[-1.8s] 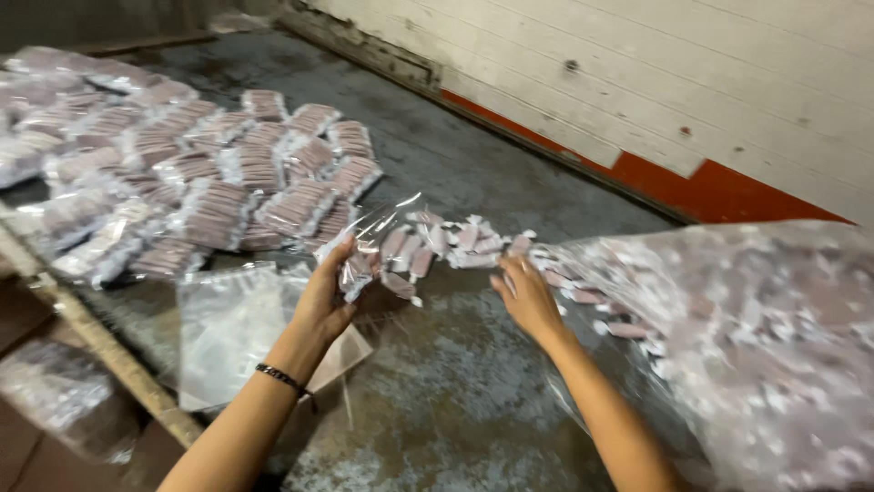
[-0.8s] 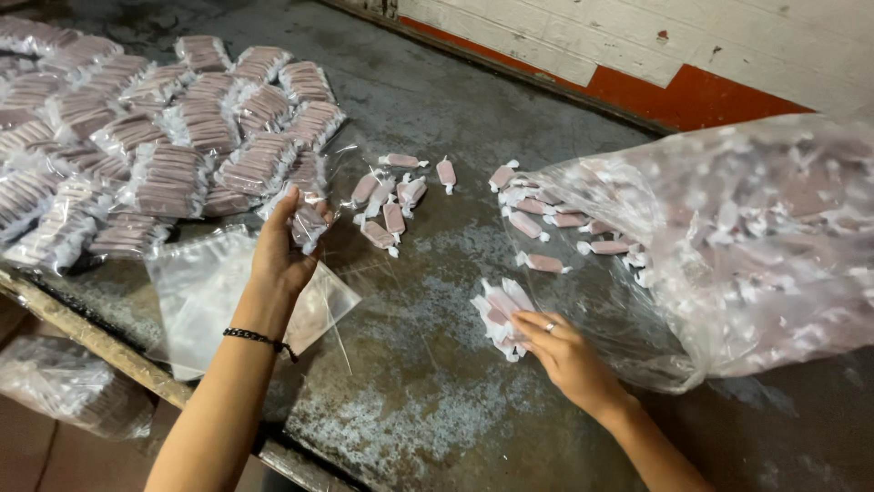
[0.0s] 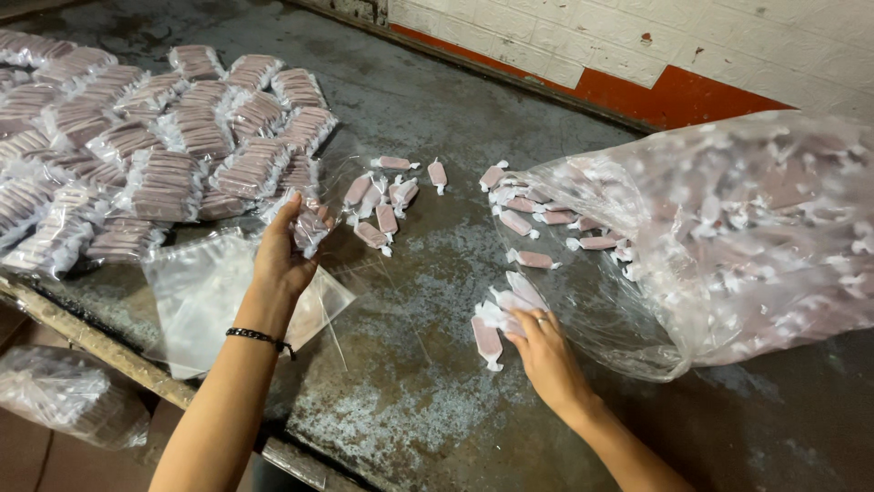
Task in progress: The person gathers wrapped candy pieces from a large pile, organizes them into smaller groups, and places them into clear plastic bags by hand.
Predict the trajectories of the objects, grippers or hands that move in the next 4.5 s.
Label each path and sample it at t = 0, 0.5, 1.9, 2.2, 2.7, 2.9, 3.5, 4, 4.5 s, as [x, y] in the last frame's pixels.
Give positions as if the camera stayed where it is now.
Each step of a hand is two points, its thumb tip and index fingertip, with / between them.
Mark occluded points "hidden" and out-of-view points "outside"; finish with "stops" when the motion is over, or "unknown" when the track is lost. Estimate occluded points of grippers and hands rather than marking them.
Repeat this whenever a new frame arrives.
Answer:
small clear plastic bag of candies: [309, 223] [310, 224] [422, 286] [434, 293] [450, 312] [454, 319] [467, 337] [481, 344] [487, 337]
bunch of pink wrapped candies: [503, 318] [497, 316] [467, 344] [579, 277] [521, 320] [509, 326] [511, 346] [511, 352] [509, 336]
left hand: [299, 196]/[304, 198] [303, 199]/[308, 203] [424, 260]/[429, 260] [443, 264]/[452, 275] [470, 293]/[470, 298] [475, 306]/[477, 310] [483, 325]/[482, 320] [489, 339]/[489, 336] [491, 333]/[495, 325]
right hand: [509, 335]/[514, 300] [496, 345]/[489, 316] [474, 357]/[472, 325] [554, 297]/[576, 280] [513, 337]/[520, 306] [507, 344]/[507, 310] [499, 370]/[497, 331] [509, 373]/[501, 324] [523, 347]/[507, 312]

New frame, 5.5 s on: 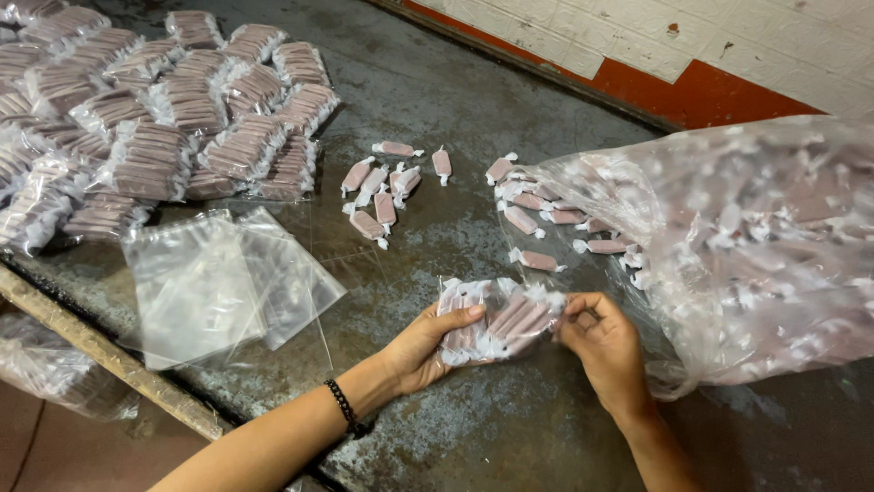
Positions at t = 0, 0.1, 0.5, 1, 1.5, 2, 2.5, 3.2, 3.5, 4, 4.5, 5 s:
small clear plastic bag of candies: [497, 323] [496, 322] [492, 322] [504, 325] [495, 336] [499, 338] [504, 338] [513, 354] [512, 351] [511, 354] [515, 347] [507, 338]
left hand: [481, 313]/[493, 304] [480, 312]/[494, 301] [483, 313]/[498, 304] [484, 314]/[499, 310] [487, 325]/[506, 321] [488, 323]/[503, 320] [490, 322]/[509, 319] [491, 329]/[512, 334] [486, 322]/[514, 329] [488, 322]/[512, 333] [484, 320]/[507, 325] [484, 325]/[504, 323]
right hand: [557, 330]/[567, 320] [556, 325]/[563, 319] [553, 329]/[545, 299] [578, 320]/[566, 311] [549, 338]/[538, 316] [551, 337]/[552, 334] [570, 325]/[556, 316] [590, 325]/[579, 299] [576, 325]/[576, 323] [581, 327]/[569, 308] [589, 341]/[594, 348] [558, 356]/[551, 308]

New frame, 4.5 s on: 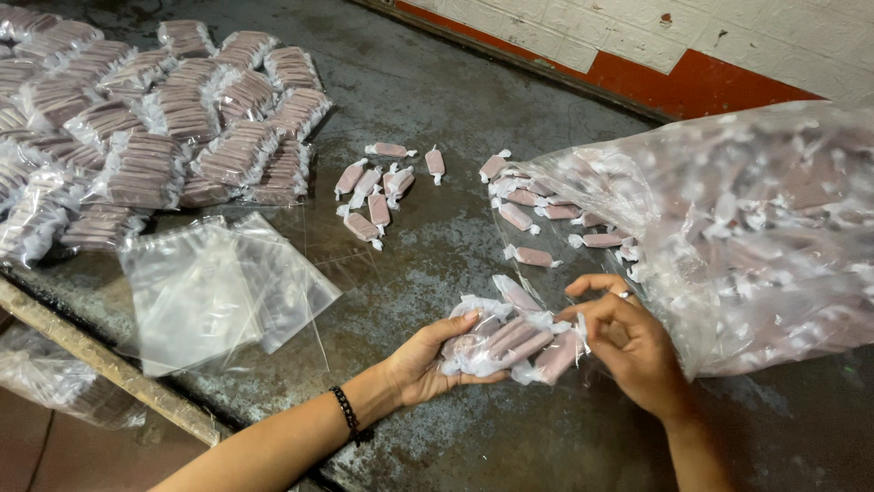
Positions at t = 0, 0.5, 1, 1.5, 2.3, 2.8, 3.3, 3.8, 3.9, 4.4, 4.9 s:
small clear plastic bag of candies: [508, 343] [501, 335] [498, 353] [490, 359] [502, 342] [482, 343] [461, 297] [297, 190] [282, 187] [265, 185] [268, 186]
pink candy in white twist wrapper: [516, 294] [516, 294] [516, 294] [516, 294] [516, 294] [516, 294] [513, 315] [511, 325] [513, 346] [486, 369] [518, 259]
left hand: [477, 317]/[501, 322] [477, 322]/[498, 320] [488, 343]/[508, 337] [491, 351]/[510, 330] [475, 336]/[509, 314] [463, 309]/[513, 303] [422, 263]/[475, 249] [243, 187]/[296, 166] [231, 189]/[281, 168] [211, 188]/[260, 162] [214, 188]/[265, 163]
right hand: [582, 335]/[586, 341] [551, 351]/[544, 303] [544, 368]/[532, 355] [530, 371]/[524, 357] [549, 331]/[548, 319] [539, 347]/[530, 339] [579, 329]/[584, 330] [519, 330]/[522, 308] [525, 328]/[523, 313] [502, 377]/[506, 352] [524, 275]/[524, 261]

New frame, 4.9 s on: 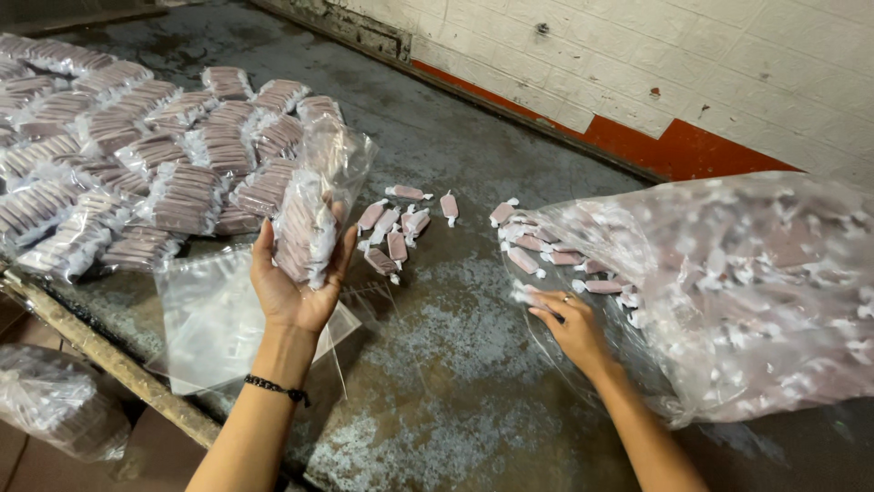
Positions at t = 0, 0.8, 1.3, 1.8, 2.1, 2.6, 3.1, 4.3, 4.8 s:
small clear plastic bag of candies: [311, 219] [303, 217] [297, 214] [321, 229] [331, 232] [425, 296] [448, 327] [468, 338] [462, 309]
bunch of pink wrapped candies: [535, 298] [503, 261] [375, 252] [439, 308] [448, 313] [537, 304] [503, 341] [502, 340] hidden
left hand: [267, 218]/[311, 198] [254, 216]/[299, 196] [249, 215]/[293, 194] [258, 221]/[311, 195] [270, 221]/[315, 195] [385, 262]/[432, 245] [420, 290]/[460, 277] [429, 296]/[470, 282] [422, 291]/[459, 273]
right hand: [530, 314]/[531, 301] [496, 272]/[505, 254] [370, 272]/[385, 258] [441, 329]/[452, 284] [442, 333]/[455, 301] [529, 338]/[535, 287] [505, 371]/[489, 320] [522, 334]/[503, 294] [527, 314]/[516, 283]

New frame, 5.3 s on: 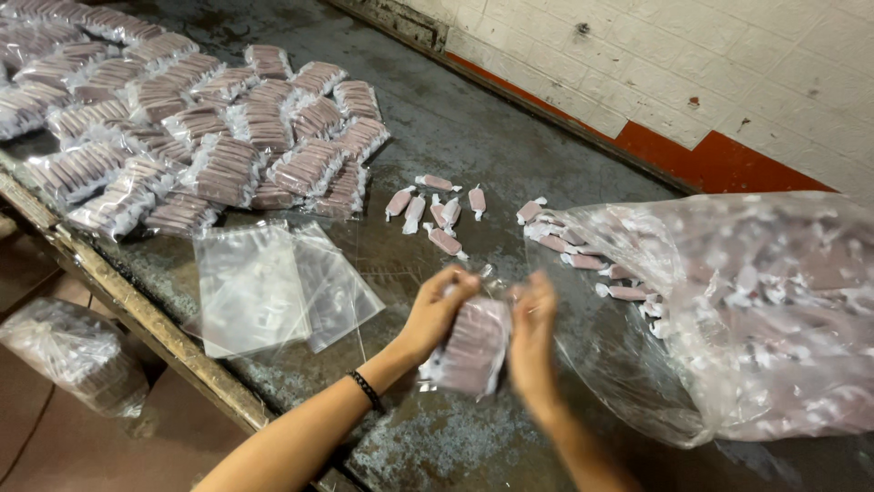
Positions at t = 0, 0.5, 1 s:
left hand: [476, 283]/[474, 297] [470, 275]/[477, 282] [491, 290]/[491, 283]
right hand: [520, 304]/[532, 274] [495, 305]/[490, 303] [504, 292]/[495, 290]

